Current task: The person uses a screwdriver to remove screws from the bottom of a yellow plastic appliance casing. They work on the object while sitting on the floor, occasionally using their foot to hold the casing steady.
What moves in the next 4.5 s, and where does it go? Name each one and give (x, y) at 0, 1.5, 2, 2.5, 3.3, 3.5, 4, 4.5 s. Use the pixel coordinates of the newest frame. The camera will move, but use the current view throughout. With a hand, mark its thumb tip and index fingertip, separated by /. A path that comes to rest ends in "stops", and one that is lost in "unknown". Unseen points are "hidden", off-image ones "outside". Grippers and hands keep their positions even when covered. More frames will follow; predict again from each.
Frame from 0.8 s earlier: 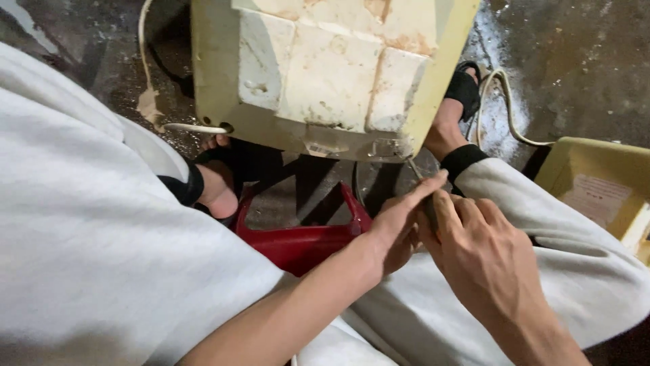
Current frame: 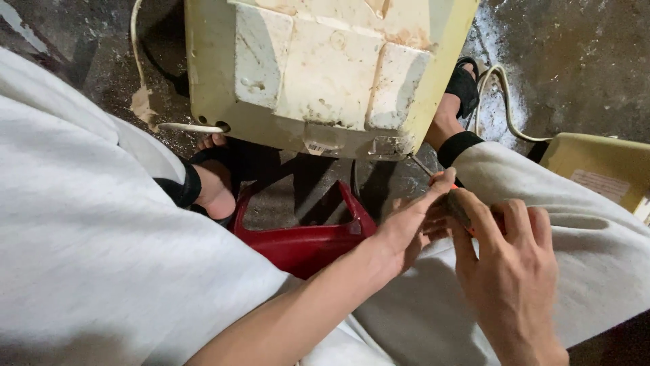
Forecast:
gray and orange screwdriver: (457, 205) (458, 208) (459, 214) (456, 229) (493, 266) (516, 246) (437, 229) (431, 238)
left hand: (453, 173)/(450, 198) (471, 185)/(461, 221) (465, 195)/(467, 219) (467, 216)/(463, 242) (455, 190)/(487, 218) (453, 195)/(476, 211) (420, 172)/(429, 172) (428, 177)/(440, 177)
right hand: (454, 211)/(461, 190) (455, 236)/(482, 204) (461, 235)/(479, 215) (459, 254)/(476, 235) (530, 297)/(534, 274) (550, 279)/(560, 265) (438, 266)/(470, 256) (428, 261)/(449, 255)

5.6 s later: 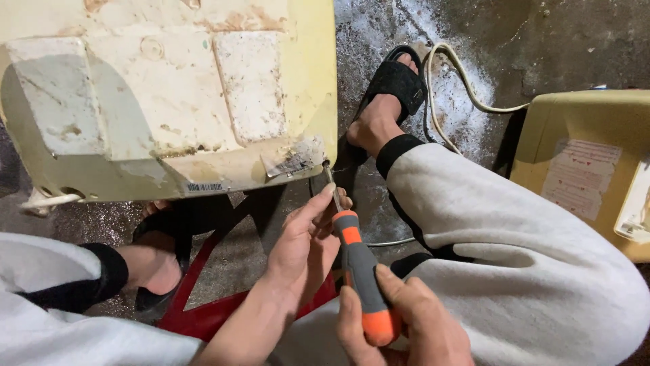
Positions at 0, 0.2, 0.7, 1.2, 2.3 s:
gray and orange screwdriver: (354, 249) (357, 240) (343, 262) (351, 260) outside
left hand: (329, 189)/(336, 194) (332, 192)/(336, 201) (335, 203)/(352, 212) (340, 202)/(357, 212) unknown
right hand: (347, 292)/(373, 271) (358, 267)/(384, 252) (344, 304)/(323, 280) (343, 284)/(360, 245) outside

